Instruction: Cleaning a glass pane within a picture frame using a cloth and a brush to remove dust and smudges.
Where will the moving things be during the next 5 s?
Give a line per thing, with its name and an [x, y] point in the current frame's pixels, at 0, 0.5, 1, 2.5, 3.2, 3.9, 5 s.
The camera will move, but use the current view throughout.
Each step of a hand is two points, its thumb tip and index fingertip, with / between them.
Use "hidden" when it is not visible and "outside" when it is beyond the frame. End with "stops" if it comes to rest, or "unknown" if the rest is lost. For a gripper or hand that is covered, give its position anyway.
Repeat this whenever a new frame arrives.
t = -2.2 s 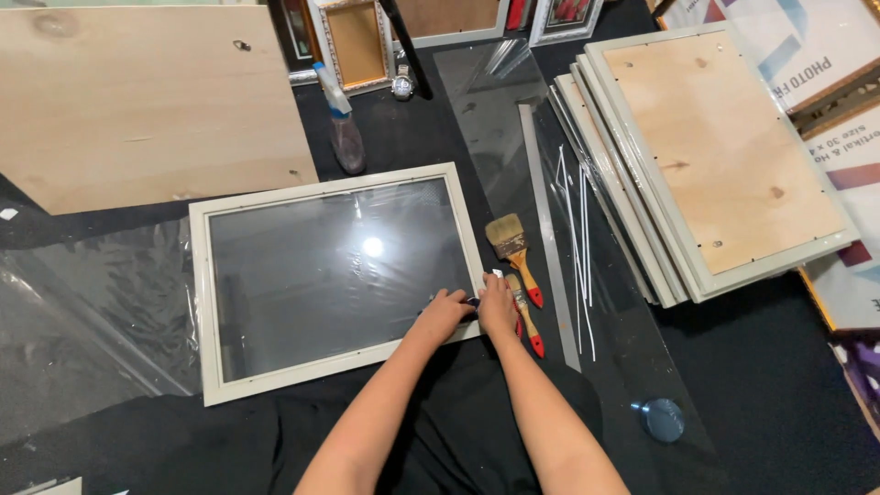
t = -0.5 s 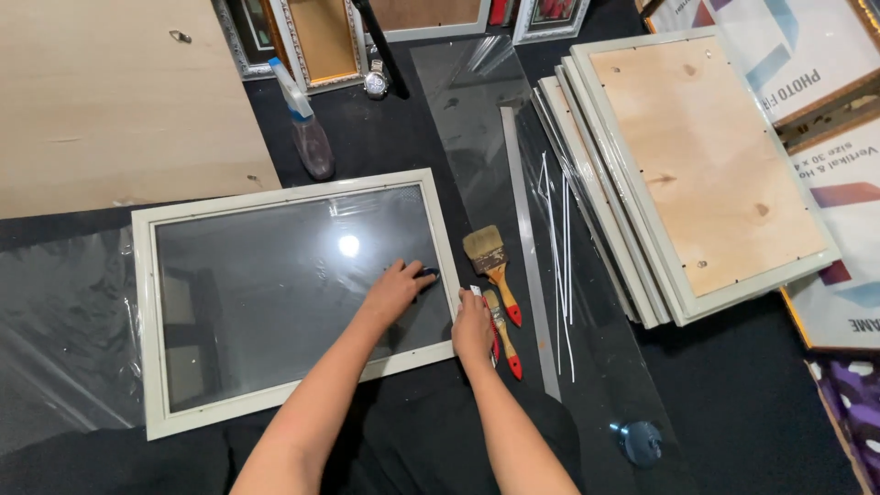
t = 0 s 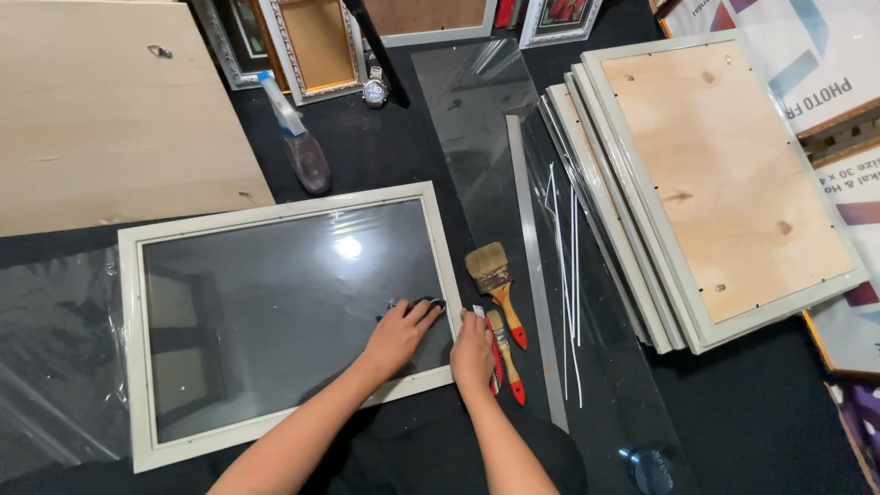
dark blue patterned cloth: [421, 307] [407, 217] [396, 206] [327, 215] [305, 223] [294, 234] [285, 299]
left hand: [418, 327]/[437, 310] [414, 230]/[424, 212] [398, 218]/[408, 202] [325, 224]/[344, 216] [303, 245]/[314, 220] [292, 254]/[307, 232] [285, 322]/[302, 294]

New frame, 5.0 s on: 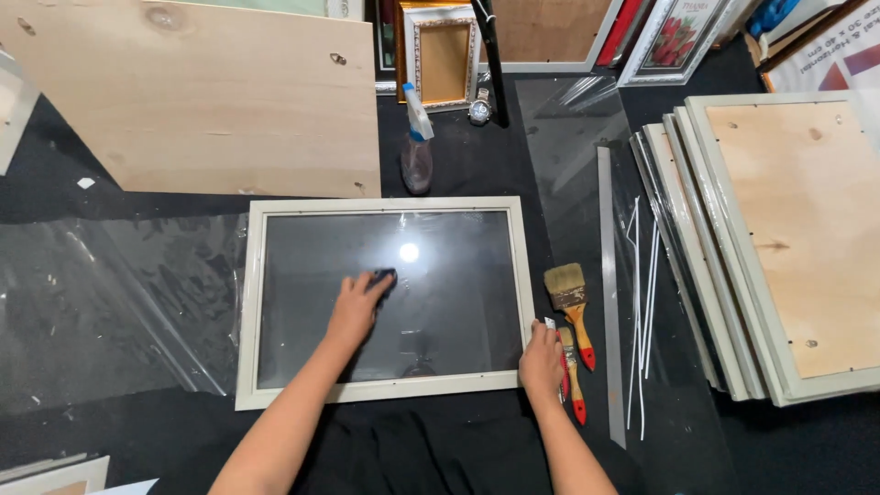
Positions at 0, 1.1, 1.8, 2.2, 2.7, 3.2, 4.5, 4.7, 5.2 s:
dark blue patterned cloth: [377, 281] [343, 316] [323, 358] [329, 214] [302, 269] [296, 271] [279, 312] [283, 272] [292, 330]
left hand: [373, 301]/[391, 279] [335, 328]/[360, 316] [302, 370]/[337, 357] [320, 230]/[333, 207] [302, 282]/[298, 269] [292, 290]/[298, 264] [279, 326]/[280, 306] [285, 277]/[291, 280] [285, 346]/[301, 326]

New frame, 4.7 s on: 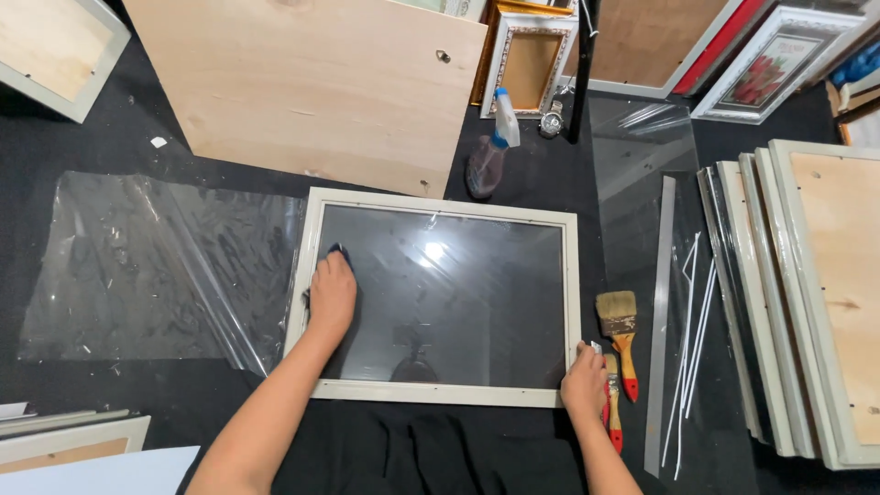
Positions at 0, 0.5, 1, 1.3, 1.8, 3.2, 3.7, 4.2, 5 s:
dark blue patterned cloth: [335, 257] [337, 316] [345, 289] [395, 361] [364, 370] [352, 368] [419, 356] [425, 333] [408, 305]
left hand: [337, 263]/[341, 267] [327, 331]/[345, 313] [337, 314]/[350, 287] [394, 378]/[405, 355] [320, 383]/[289, 358] [313, 378]/[288, 352] [311, 379]/[286, 352] [312, 378]/[286, 354] [308, 382]/[283, 336]
right hand: [583, 361]/[581, 345] [584, 366]/[581, 345] [586, 365]/[582, 346] [585, 361]/[583, 343] [355, 352]/[390, 341] [366, 375]/[353, 369] [430, 365]/[410, 357] [421, 355]/[416, 328] [406, 324]/[401, 298]

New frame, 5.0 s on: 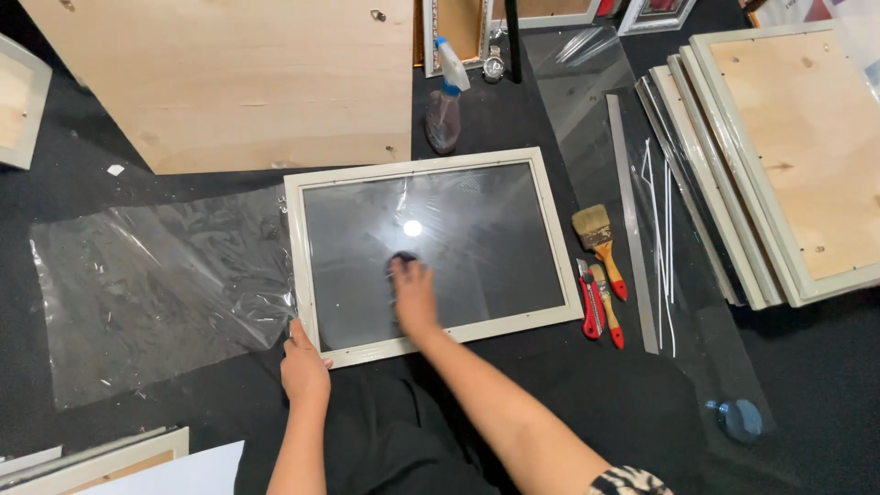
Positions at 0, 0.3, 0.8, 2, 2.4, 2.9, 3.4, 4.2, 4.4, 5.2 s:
dark blue patterned cloth: [401, 265] [372, 267] [423, 232] [494, 181] [486, 183] [343, 206] [308, 293] [503, 268] [445, 288] [627, 305]
left hand: [327, 360]/[292, 324] [328, 361]/[296, 312] [318, 360]/[305, 301] [328, 368]/[299, 311] [327, 369]/[299, 310] [315, 366]/[304, 313] [322, 363]/[302, 310] [321, 365]/[295, 310] [324, 366]/[293, 310] [323, 360]/[280, 326]
right hand: [405, 283]/[394, 260] [381, 279]/[363, 267] [428, 249]/[422, 224] [513, 203]/[498, 175] [503, 200]/[495, 173] [367, 227]/[349, 204] [345, 311]/[312, 301] [518, 281]/[505, 252] [455, 295]/[442, 274] [621, 301]/[615, 284]

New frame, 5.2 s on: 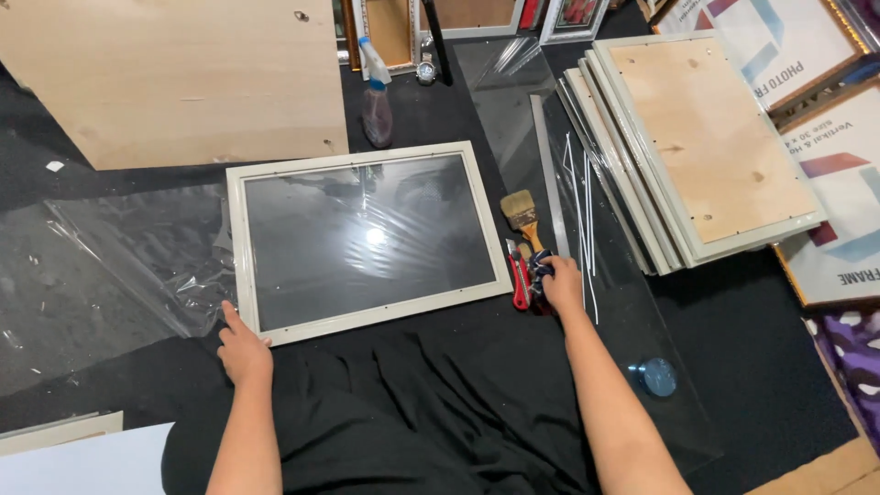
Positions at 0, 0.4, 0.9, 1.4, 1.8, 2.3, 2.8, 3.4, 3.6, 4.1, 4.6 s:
dark blue patterned cloth: [542, 268] [531, 277] [532, 285] stops
wide brush with red-tipped wooden handle: [525, 224] [525, 224] [521, 210] [354, 266] [378, 287] [437, 278] [264, 294] [306, 258] [343, 237] [268, 233] [384, 167]
left hand: [266, 338]/[221, 305] [285, 340]/[215, 337] [293, 342]/[225, 339] [291, 337]/[231, 332] [289, 341]/[229, 335] [292, 346]/[221, 331] [306, 345]/[222, 331] stops
right hand: [549, 275]/[543, 260] [534, 266]/[529, 265] [544, 239]/[553, 237] [363, 250]/[368, 249] [390, 270]/[394, 263] [449, 261]/[451, 261] [262, 286]/[266, 281] [310, 246]/[313, 243] [352, 224]/[356, 221] [272, 221]/[275, 224] [389, 153]/[389, 156]

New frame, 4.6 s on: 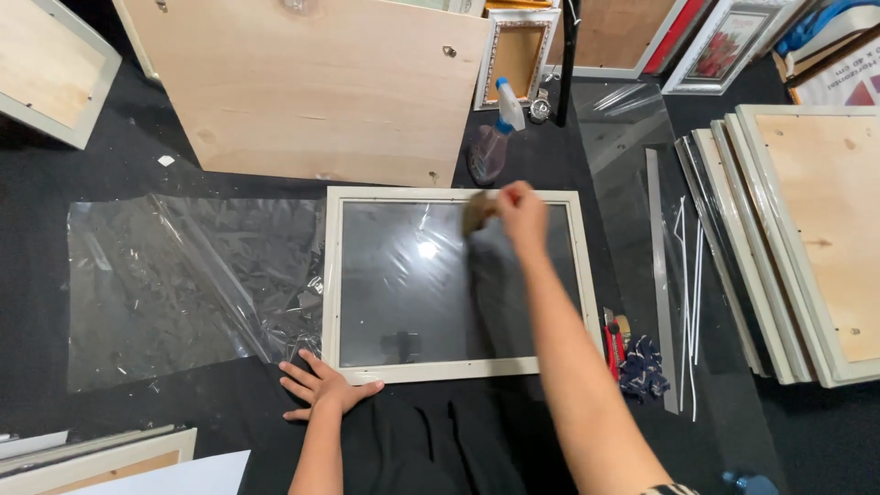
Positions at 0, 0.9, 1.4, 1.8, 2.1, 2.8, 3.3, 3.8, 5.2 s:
wide brush with red-tipped wooden handle: [491, 208] [423, 219] [581, 210] [503, 203] [366, 205] [359, 333] [400, 345] [438, 345] [422, 305]
right hand: [502, 196]/[501, 199] [436, 210]/[438, 211] [595, 200]/[596, 202] [519, 189]/[522, 195] [375, 199]/[377, 198] [366, 331]/[371, 329] [410, 334]/[414, 331] [449, 337]/[451, 332] [434, 298]/[435, 292]

